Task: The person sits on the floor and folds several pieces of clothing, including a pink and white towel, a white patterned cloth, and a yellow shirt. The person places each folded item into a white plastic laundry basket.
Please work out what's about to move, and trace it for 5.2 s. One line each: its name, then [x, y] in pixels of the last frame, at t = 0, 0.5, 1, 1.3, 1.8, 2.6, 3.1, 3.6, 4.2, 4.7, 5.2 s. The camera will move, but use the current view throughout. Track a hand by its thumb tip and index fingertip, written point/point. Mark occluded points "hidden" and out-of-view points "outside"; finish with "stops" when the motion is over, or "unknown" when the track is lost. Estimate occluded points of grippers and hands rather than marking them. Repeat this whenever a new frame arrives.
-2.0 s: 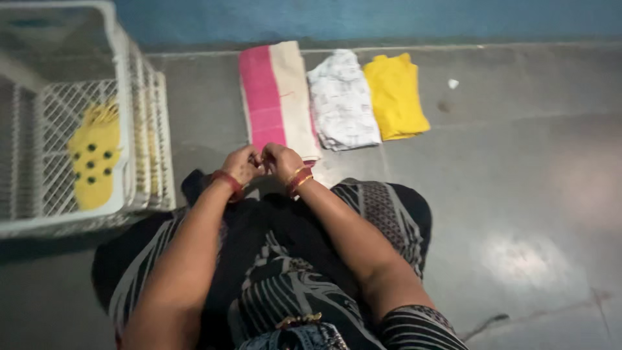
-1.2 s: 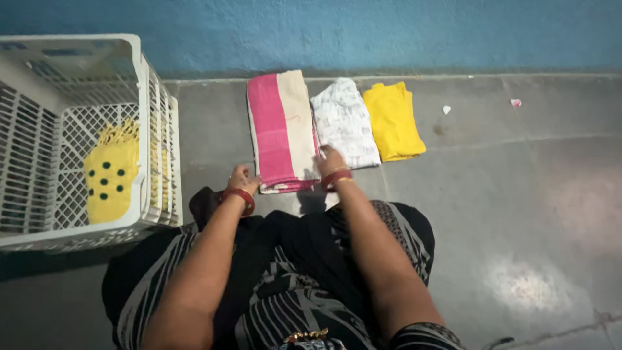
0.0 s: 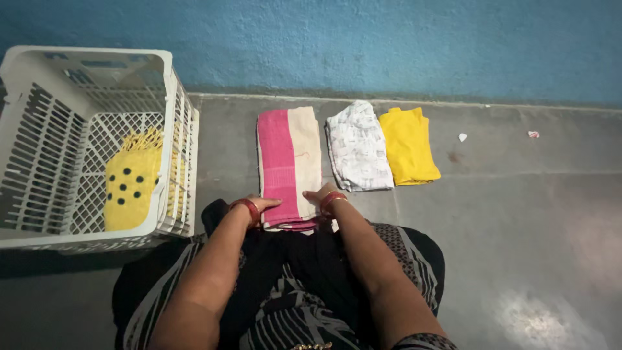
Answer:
pink and cream striped towel: [290, 167] [288, 160] [284, 153] [284, 168] [261, 215] [87, 155] [101, 171] stops
white patterned cloth: [359, 147] [359, 147] [359, 147] [359, 147] [359, 147] [359, 147] [359, 147] [359, 147] [356, 146] [308, 175] [297, 188]
left hand: [280, 201]/[278, 204] [256, 166]/[274, 166] [286, 182]/[285, 182] [281, 194]/[280, 190] [238, 254]/[243, 240] [28, 256]/outside [86, 233]/[46, 207] [284, 198]/[279, 183] [291, 215]/[286, 206] [277, 203]/[275, 210] [279, 215]/[271, 206]
right hand: [304, 194]/[321, 201] [303, 178]/[313, 188] [289, 180]/[291, 189] [311, 165]/[295, 176] [303, 173]/[325, 150] [116, 93]/[134, 55] [257, 160]/[256, 146] [332, 180]/[336, 173] [341, 196]/[342, 174] [283, 205]/[286, 198] [313, 171]/[335, 166]

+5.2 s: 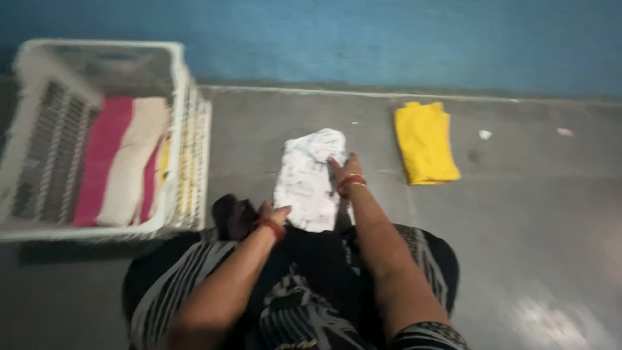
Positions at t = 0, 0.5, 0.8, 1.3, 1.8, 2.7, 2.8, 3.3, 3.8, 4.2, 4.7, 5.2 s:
white patterned cloth: [310, 180] [315, 186] [317, 180] [216, 164] [120, 142] [149, 157] stops
plain yellow shirt: [426, 143] [426, 143] [426, 143] [426, 143] [426, 143] [426, 143] [426, 143] [426, 143] [426, 149] [430, 146] [354, 165] [310, 182]
left hand: [292, 206]/[284, 197] [290, 214]/[282, 206] [286, 204]/[280, 191] [176, 211]/[164, 187] [79, 195]/[49, 170] [304, 218]/[300, 202] [299, 224]/[296, 212] [300, 226]/[299, 216] [302, 228]/[299, 219] [305, 224]/[302, 214] [301, 218]/[297, 210] [298, 223]/[296, 200]
right hand: [327, 162]/[349, 158] [329, 175]/[342, 166] [332, 167]/[342, 159] [246, 139]/[256, 114] [152, 112]/[158, 81] [367, 201]/[364, 186] [380, 179]/[385, 164] [407, 177]/[423, 161] [405, 176]/[422, 165] [407, 170]/[425, 161] [355, 192]/[353, 187] [343, 178]/[346, 176]

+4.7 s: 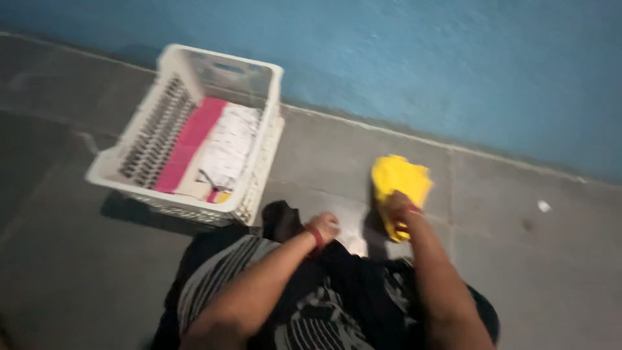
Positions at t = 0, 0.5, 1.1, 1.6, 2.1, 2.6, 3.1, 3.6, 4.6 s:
plain yellow shirt: [400, 192] [354, 198] [354, 197] [354, 196] [360, 199] [357, 198] [358, 197] [363, 198] [221, 144]
left hand: [339, 230]/[336, 222] [336, 234]/[338, 212] [337, 237]/[342, 215] [339, 238]/[341, 215] [336, 239]/[343, 216] [335, 236]/[338, 219] [341, 224]/[324, 212] [334, 202]/[333, 212] [369, 220]/[365, 218]
right hand: [397, 218]/[395, 213] [389, 200]/[391, 200] [365, 203]/[382, 197] [373, 200]/[375, 193] [378, 211]/[380, 201] [375, 202]/[383, 193] [363, 204]/[376, 206] [374, 191]/[383, 184] [240, 127]/[254, 102]

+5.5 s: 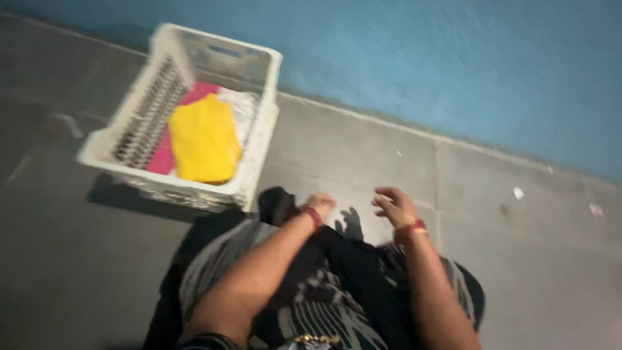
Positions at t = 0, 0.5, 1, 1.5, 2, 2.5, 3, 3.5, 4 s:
left hand: [337, 201]/[336, 201] [328, 210]/[328, 204] [303, 177]/[303, 166] [244, 186]/[233, 161] [238, 181]/[237, 165] [239, 185]/[234, 166] [240, 179]/[238, 162] [248, 173]/[241, 167] [199, 147]/[181, 145]
right hand: [378, 197]/[376, 191] [349, 235]/[343, 229] [350, 240]/[346, 235] [349, 238]/[346, 231] [342, 233]/[348, 230] [345, 235]/[347, 231] stops

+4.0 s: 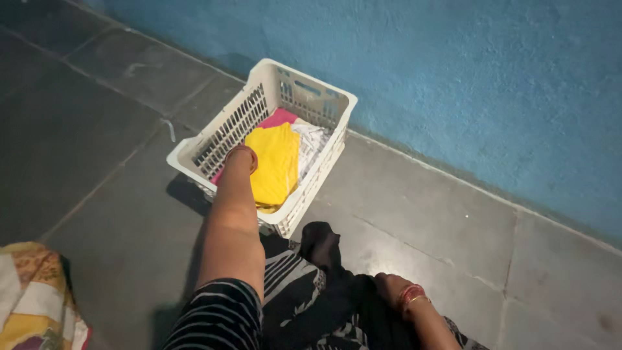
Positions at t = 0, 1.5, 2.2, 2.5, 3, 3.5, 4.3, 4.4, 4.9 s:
plain yellow shirt: [273, 163] [268, 142] [397, 239] [396, 234] [392, 227] [394, 228] stops
left hand: [259, 166]/[244, 161] [257, 126]/[263, 130] [385, 229]/[390, 206] [372, 242]/[359, 223] [376, 262]/[381, 240] [377, 276]/[382, 251] [371, 256]/[375, 244] [370, 250]/[365, 233] [378, 256]/[370, 226]
right hand: [381, 288]/[380, 283] [378, 295]/[376, 284] [434, 245]/[414, 228] [411, 252]/[426, 245] [405, 263]/[417, 265] [399, 265]/[412, 267] [398, 277]/[408, 276] [407, 258]/[418, 264] [404, 258]/[411, 267]

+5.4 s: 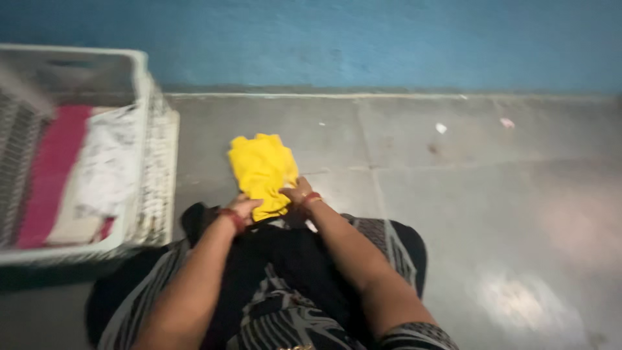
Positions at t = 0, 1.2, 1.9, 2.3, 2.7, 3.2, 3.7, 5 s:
white patterned cloth: [109, 162] [109, 162] [109, 162] [109, 162] [109, 162] [109, 162] [109, 162] [132, 158]
plain yellow shirt: [263, 174] [392, 154] [416, 150] [417, 153] [412, 154] [415, 164] stops
left hand: [262, 200]/[263, 194] [265, 216]/[258, 207] [265, 219]/[259, 207] [265, 220]/[259, 209] [263, 221]/[259, 211] [277, 213]/[271, 203] [187, 152]/[188, 143] [139, 180]/[124, 185]
right hand: [280, 191]/[291, 181] [377, 166]/[376, 153] [394, 174]/[395, 157] [389, 184]/[399, 158] [382, 183]/[393, 155] [307, 196]/[305, 182] [286, 230]/[289, 225] [283, 240]/[285, 233]

